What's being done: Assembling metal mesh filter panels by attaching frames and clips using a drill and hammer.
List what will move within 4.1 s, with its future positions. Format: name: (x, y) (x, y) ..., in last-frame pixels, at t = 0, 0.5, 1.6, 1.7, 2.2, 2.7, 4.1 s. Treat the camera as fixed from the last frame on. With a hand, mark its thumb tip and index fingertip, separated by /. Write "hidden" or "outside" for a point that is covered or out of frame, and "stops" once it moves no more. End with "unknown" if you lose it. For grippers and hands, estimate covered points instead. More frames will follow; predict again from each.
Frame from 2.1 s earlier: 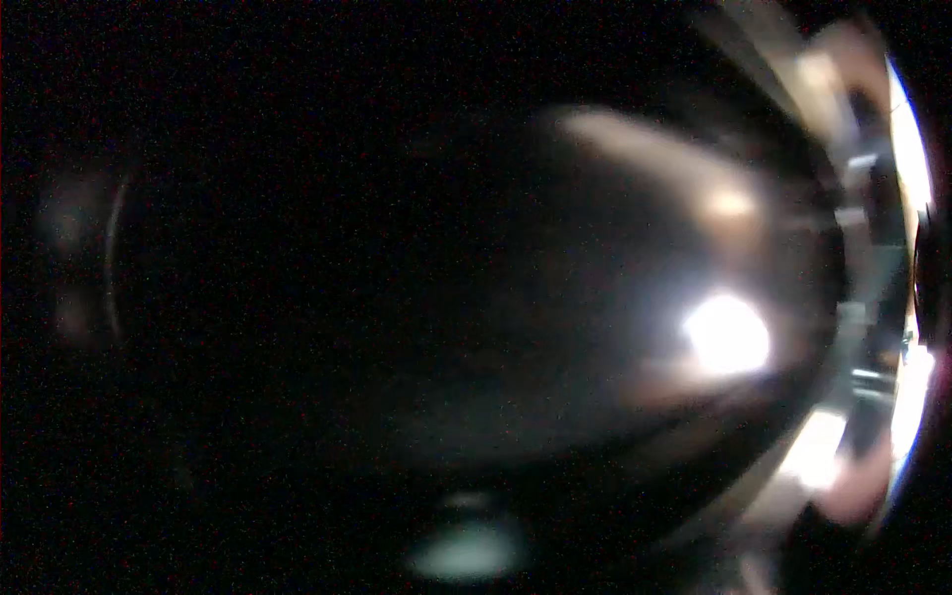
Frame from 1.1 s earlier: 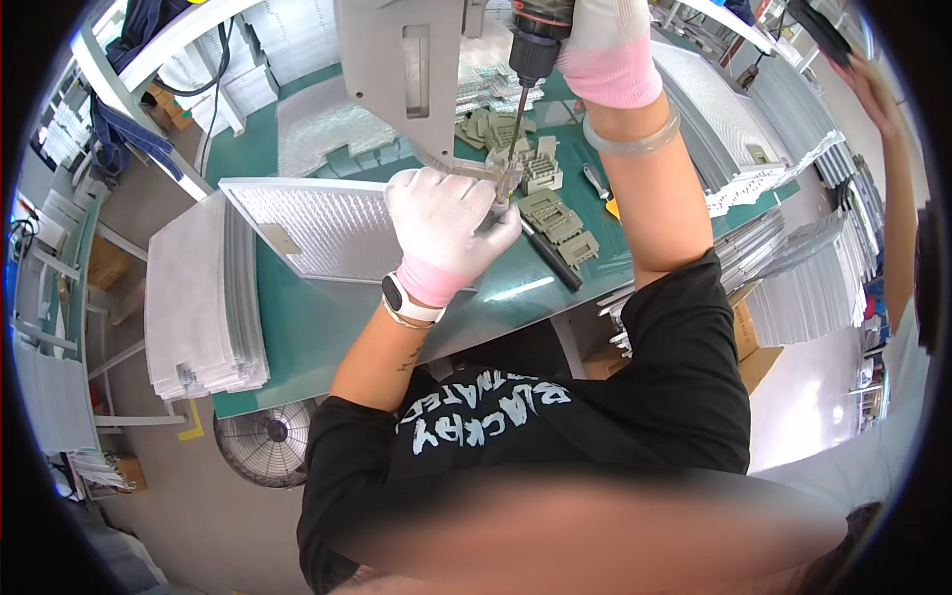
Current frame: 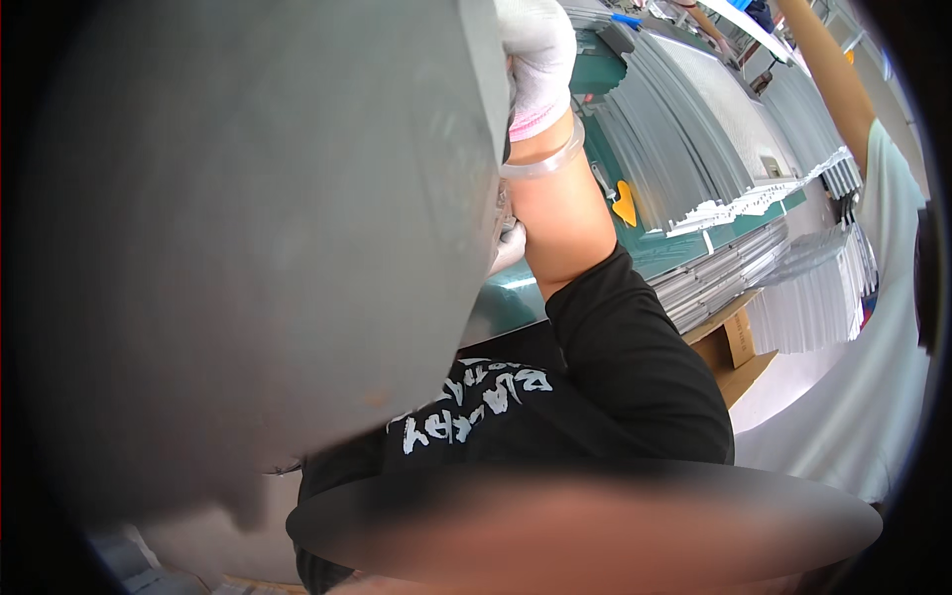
orange drill with gray screw feeder: (342, 193) (532, 66) (602, 77) (578, 75) (536, 153) (535, 163) (490, 175)
framed mesh filter panel: (326, 218) (329, 214) (422, 315) (433, 332) (430, 390) (430, 390) (458, 354)
left hand: (510, 221)/(497, 222) (505, 234)/(495, 219) (383, 247)/(372, 242) (404, 278)/(394, 265) (408, 221)/(343, 118) (441, 228)/(392, 169) (428, 348)/(414, 336)
right hand: outside outside (681, 39)/outside (646, 32)/outside (528, 173)/(511, 76) (509, 198)/(512, 123) (503, 136)/(485, 141)

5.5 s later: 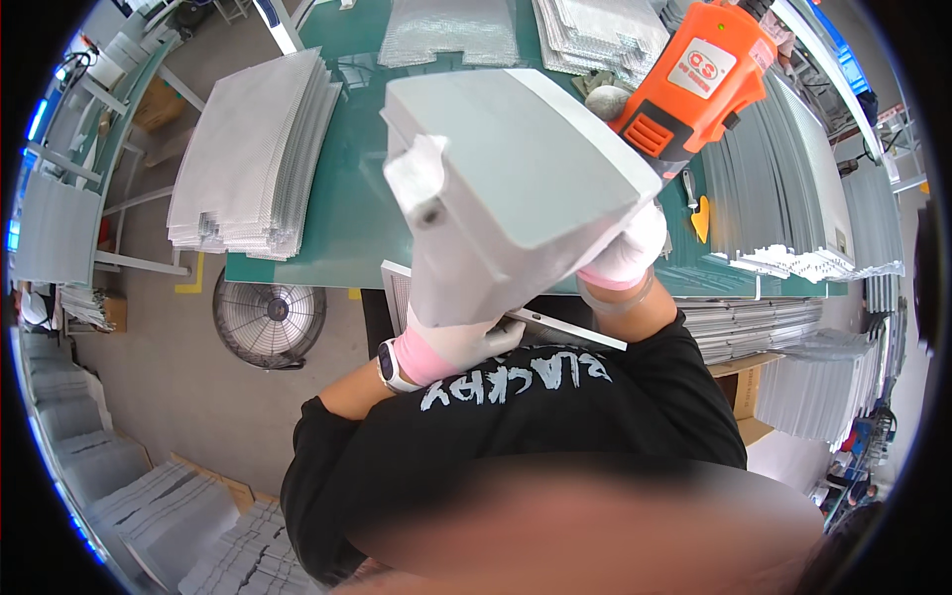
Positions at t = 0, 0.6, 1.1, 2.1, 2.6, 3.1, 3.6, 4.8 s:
orange drill with gray screw feeder: (640, 141) (760, 41) (831, 35) stops
framed mesh filter panel: (528, 320) (464, 223) (464, 187) (864, 167) (818, 171) stops
fine notched mesh sheet: (238, 152) (238, 152) (238, 152) (237, 136) (184, 61) (538, 172) (473, 127) (452, 166)
left hand: (515, 320)/(525, 287) (459, 132)/(434, 133) (461, 75)/(437, 72) (254, 209)/(220, 202) (135, 219)/(150, 194) (489, 291)/(473, 242) (482, 264)/(505, 240) (427, 246)/(411, 204)

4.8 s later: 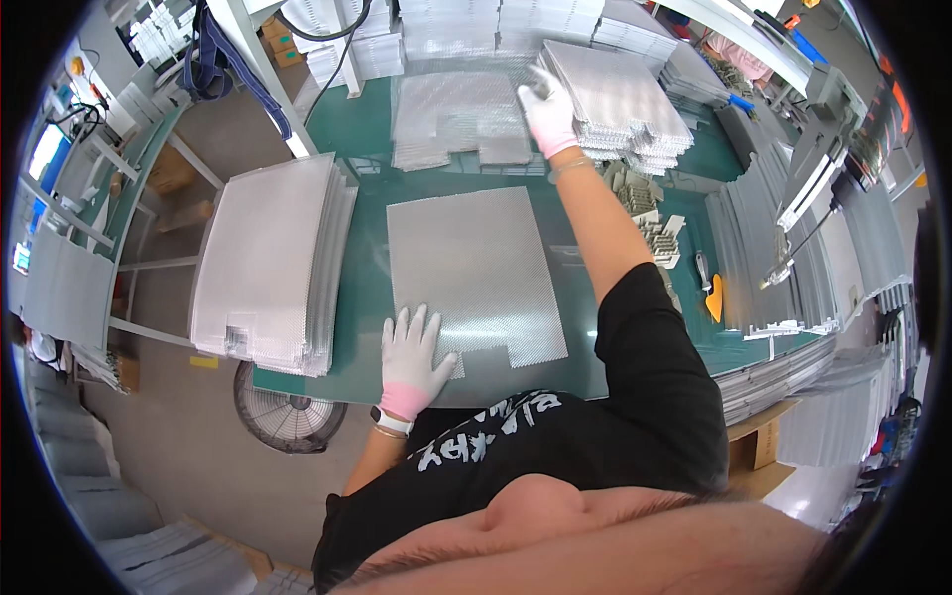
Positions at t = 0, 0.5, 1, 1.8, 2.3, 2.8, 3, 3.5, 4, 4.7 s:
fine notched mesh sheet: (473, 280) (480, 300) (480, 300) (474, 298) (475, 294) hidden hidden hidden hidden hidden
thin notched mesh sheet: (461, 116) (460, 112) (456, 193) (474, 288) (476, 286) (485, 293) (484, 295) (484, 295) (484, 295) hidden
coarse notched mesh sheet: (613, 89) (613, 89) (613, 89) (613, 89) (613, 89) (609, 90) (610, 84) (573, 84) (479, 251) (476, 286)
left hand: (453, 356)/(434, 315) (461, 375)/(447, 331) (414, 355)/(381, 311) (433, 336)/(397, 298) (432, 334)/(397, 300) (436, 345)/(420, 302) (424, 355)/(390, 303) (482, 377)/(460, 315) (415, 358)/(390, 317) (450, 355)/(419, 318)
right hand: (518, 89)/(526, 69) (523, 101)/(524, 82) (568, 191)/(568, 159) (546, 321)/(555, 282) (542, 321)/(552, 285) (580, 109)/(606, 108) (582, 109)/(607, 108) (640, 153)/(658, 128) (579, 340)/(599, 285) (548, 326)/(558, 286)

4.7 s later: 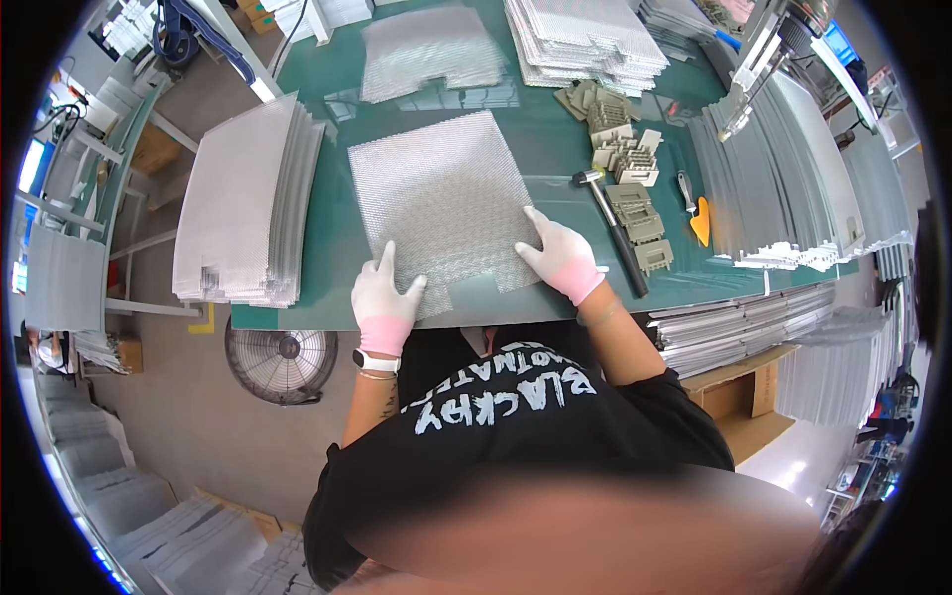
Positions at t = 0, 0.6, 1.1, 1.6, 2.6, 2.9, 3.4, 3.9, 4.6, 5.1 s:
coarse notched mesh sheet: (446, 208) (470, 234) (462, 242) (464, 258) (462, 263) (457, 266) (458, 263) (484, 274) (494, 258) (466, 208)
olive plastic latch clip: (637, 156) (644, 158) (518, 336) (497, 347) (482, 355) (485, 354) (482, 345) (547, 348) (542, 328) (458, 277)
left hand: (421, 279)/(389, 242) (433, 306)/(427, 267) (449, 321)/(465, 325) (456, 338)/(472, 332) (471, 344)/(481, 349) (474, 346)/(484, 346) (484, 386)/(483, 368) (528, 313)/(537, 268) (515, 307)/(532, 278) (513, 369)/(534, 358)
right hand: (521, 246)/(530, 206) (658, 136)/(662, 114) (537, 327)/(533, 309) (513, 328)/(509, 329) (507, 330)/(499, 339) (510, 328)/(510, 342) (487, 362)/(483, 339) (553, 326)/(533, 330) (519, 329)/(510, 328) (643, 325)/(640, 318)

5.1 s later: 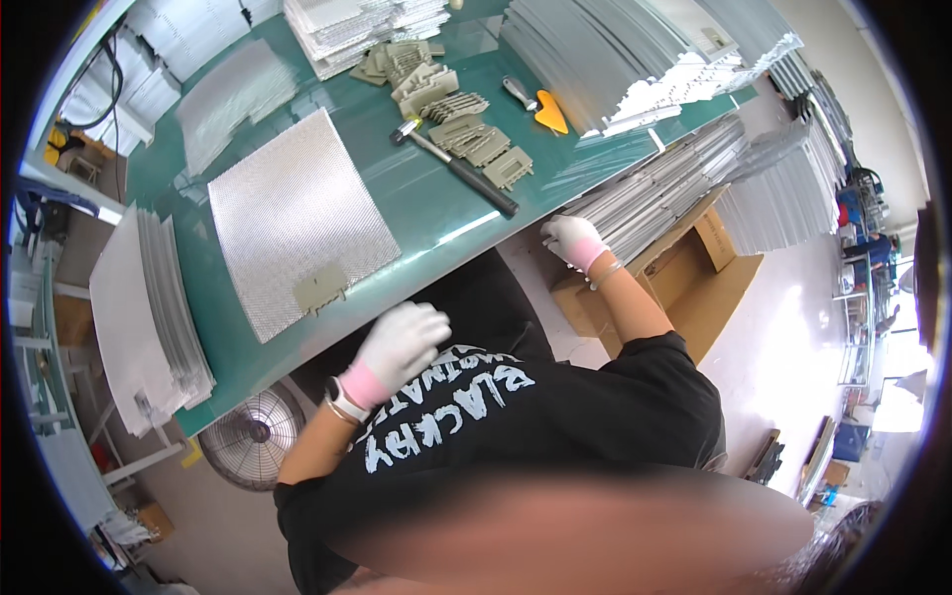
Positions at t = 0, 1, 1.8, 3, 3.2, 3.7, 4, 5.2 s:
coarse notched mesh sheet: (297, 220) (297, 220) (297, 220) (270, 207) (265, 212) (263, 223) (269, 220) (255, 184)
olive plastic latch clip: (320, 287) (320, 287) (320, 287) (291, 260) (287, 262) (299, 267) (310, 265) (314, 256)
aluminum frame strip: (640, 201) (441, 274) (439, 405) (439, 395) (439, 396) (461, 376) (458, 379) (446, 403)
left hand: (428, 348)/(441, 327) (406, 305)/(411, 276) (323, 392)/(308, 377) (352, 211)/(354, 195) (348, 208)/(353, 195) (356, 232)/(359, 207) (311, 303)/(302, 280) (247, 321)/(221, 300)
right hand: (552, 241)/(546, 235) (444, 355)/(428, 346) (407, 105)/(397, 122) (420, 259)/(400, 233) (415, 267)/(398, 234) (355, 203)/(366, 146) (369, 207)/(373, 150) (413, 191)/(401, 187)

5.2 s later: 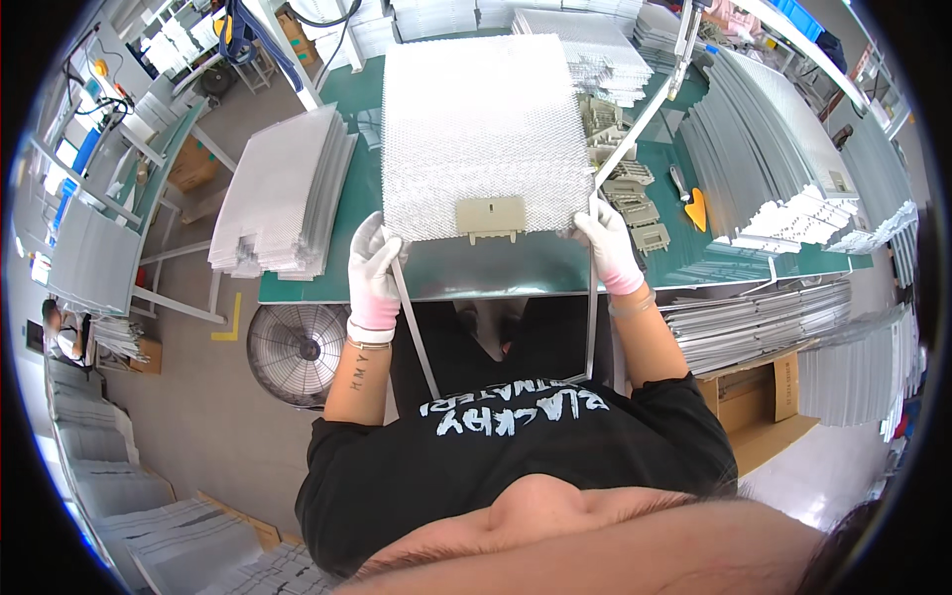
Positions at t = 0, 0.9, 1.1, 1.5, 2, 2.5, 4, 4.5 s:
coarse notched mesh sheet: (483, 137) (442, 130) (436, 35) (456, 9) (461, 91) (450, 96) (466, 283) (479, 155)
olive plastic latch clip: (489, 216) (459, 266) (451, 150) (464, 127) (474, 207) (467, 211) (454, 218) hidden
aluminum frame strip: (513, 394) (515, 377) (489, 302) (473, 255) (475, 254) (465, 236) (457, 220) (493, 221)
left hand: (395, 238)/(381, 212) (356, 289)/(344, 245) (323, 184)/(329, 165) (361, 147)/(348, 145) (400, 219)/(393, 197) (349, 172)/(337, 151) (402, 312)/(429, 273) (422, 280)/(435, 235)
right hand: (576, 215)/(568, 209) (581, 237)/(612, 251) (591, 126)/(614, 156) (578, 125)/(594, 143) (564, 193)/(563, 158) (586, 137)/(588, 126) (595, 340)/(602, 328) (657, 137)/(639, 150)

